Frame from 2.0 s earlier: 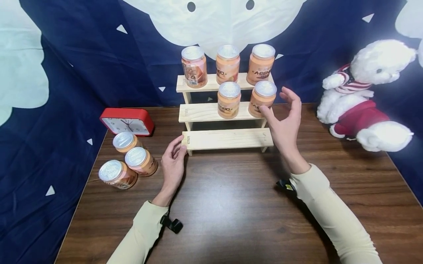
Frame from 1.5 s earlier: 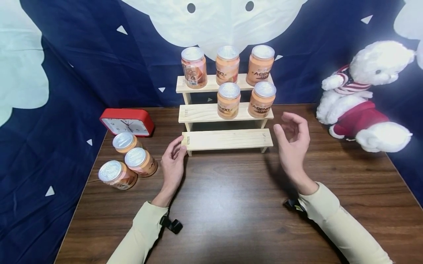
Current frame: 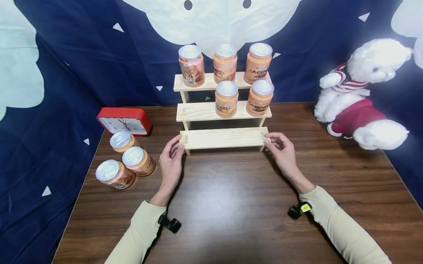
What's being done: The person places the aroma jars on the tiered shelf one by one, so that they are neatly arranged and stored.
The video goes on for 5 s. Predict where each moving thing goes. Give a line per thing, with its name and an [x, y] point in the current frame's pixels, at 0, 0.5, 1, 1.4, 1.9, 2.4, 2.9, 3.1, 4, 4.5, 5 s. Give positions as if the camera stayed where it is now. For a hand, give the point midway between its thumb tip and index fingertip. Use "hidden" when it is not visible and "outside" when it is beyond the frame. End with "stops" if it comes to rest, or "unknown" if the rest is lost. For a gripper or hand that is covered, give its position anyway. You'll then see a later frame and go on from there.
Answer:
orange aroma jar with silver lid: [114, 175] [114, 175] [114, 175] [114, 175] [114, 175] [114, 175] [114, 175] [114, 175] [115, 174] [115, 175] [102, 174]
left hand: [176, 140] [176, 140] [174, 139] [169, 136] [150, 141] [122, 154] [97, 156] [96, 159] [104, 170] [104, 170] [88, 169]

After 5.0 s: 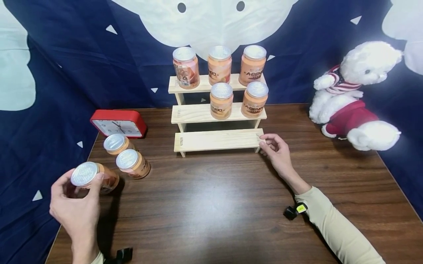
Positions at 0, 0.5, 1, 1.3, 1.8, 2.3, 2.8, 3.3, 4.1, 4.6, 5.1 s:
orange aroma jar with silver lid: [94, 177] [92, 176] [115, 158] [135, 151] [171, 143] [181, 123] [184, 113] [186, 106] [188, 101] stops
left hand: [80, 172] [77, 169] [105, 150] [124, 144] [163, 135] [174, 114] [177, 104] [179, 97] [180, 94] [179, 94] [174, 100]

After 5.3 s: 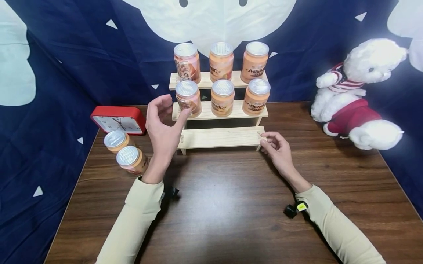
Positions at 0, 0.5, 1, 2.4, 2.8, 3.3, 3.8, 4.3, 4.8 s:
orange aroma jar with silver lid: [132, 160] [132, 160] [132, 160] [132, 160] [135, 160] [135, 159] [135, 160] [136, 160] [145, 158]
left hand: [172, 102] [169, 113] [156, 127] [115, 150] [119, 157] [120, 159] [121, 158] [123, 158] [130, 154]

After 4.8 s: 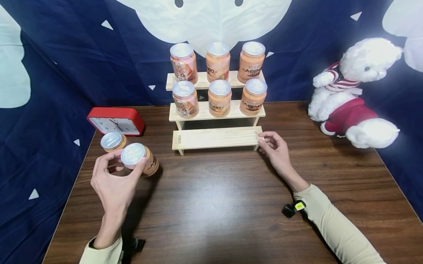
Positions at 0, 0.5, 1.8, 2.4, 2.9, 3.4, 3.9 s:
orange aroma jar with silver lid: [139, 159] [155, 153] [209, 143] [227, 143] [233, 138] [236, 134] [237, 131]
left hand: [127, 155] [143, 147] [204, 138] [223, 137] [230, 133] [232, 129] [234, 127]

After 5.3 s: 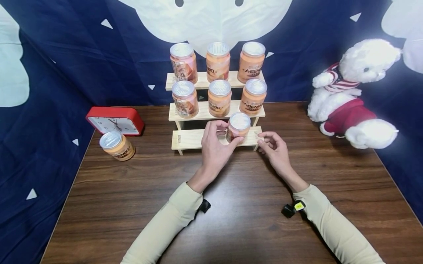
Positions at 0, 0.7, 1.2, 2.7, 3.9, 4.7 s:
orange aroma jar with silver lid: [117, 146] [117, 146] [117, 146] [117, 146] [116, 145] [130, 140]
left hand: [230, 132] [211, 137] [179, 139] [105, 131] [106, 138] [120, 132]

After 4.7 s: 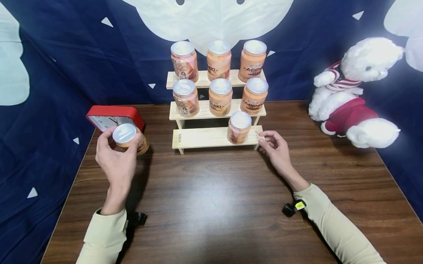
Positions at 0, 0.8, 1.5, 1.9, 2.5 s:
orange aroma jar with silver lid: [130, 139] [160, 136] [192, 138] [197, 135] [202, 130]
left hand: [121, 131] [154, 127] [189, 131] [195, 128] [195, 126]

